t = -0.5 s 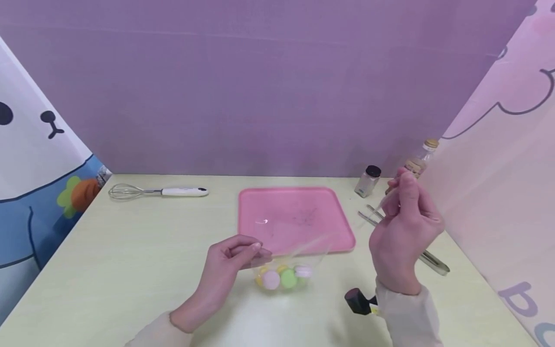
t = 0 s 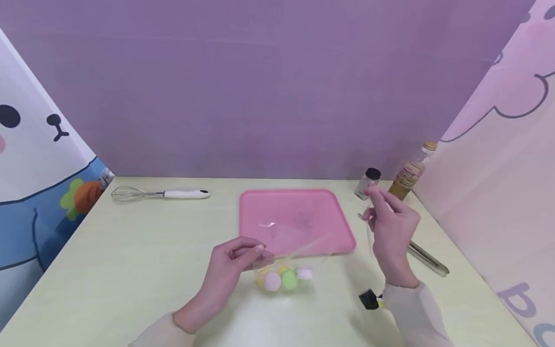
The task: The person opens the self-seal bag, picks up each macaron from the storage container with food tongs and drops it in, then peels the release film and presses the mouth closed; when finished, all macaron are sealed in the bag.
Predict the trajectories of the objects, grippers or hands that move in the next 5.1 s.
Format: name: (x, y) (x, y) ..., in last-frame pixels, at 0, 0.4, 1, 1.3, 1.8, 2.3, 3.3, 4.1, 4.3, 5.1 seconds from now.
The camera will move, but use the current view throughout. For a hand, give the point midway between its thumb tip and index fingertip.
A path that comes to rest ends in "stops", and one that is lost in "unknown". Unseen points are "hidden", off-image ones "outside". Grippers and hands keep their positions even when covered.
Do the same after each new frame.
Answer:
thin release film strip: (369, 234) (368, 242) (371, 251) (373, 254) (373, 254) hidden hidden hidden hidden hidden
right hand: (371, 186) (365, 222) (371, 238) (366, 243) (369, 238) (334, 238) (319, 229) (325, 240) (327, 243) (330, 247)

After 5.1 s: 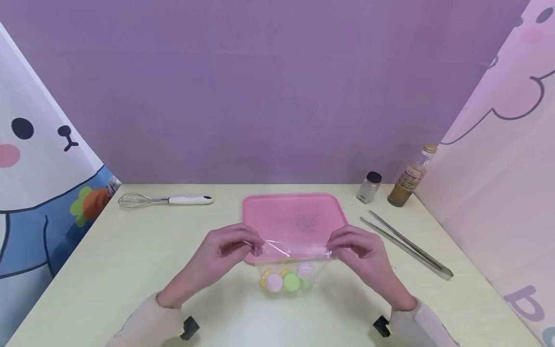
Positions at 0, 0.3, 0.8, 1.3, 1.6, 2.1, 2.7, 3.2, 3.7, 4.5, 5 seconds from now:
clear self-seal bag of macarons: (289, 268) (288, 268) (289, 270) (289, 269) (290, 268) (289, 271) (288, 274) (287, 276) (287, 277) (268, 264) (216, 256)
left hand: (256, 248) (260, 250) (261, 252) (260, 248) (259, 245) (274, 247) (284, 258) (278, 260) (274, 257) (236, 239) (186, 230)
right hand: (331, 250) (331, 249) (329, 248) (325, 247) (326, 243) (308, 248) (292, 257) (309, 261) (316, 257) (291, 238) (238, 229)

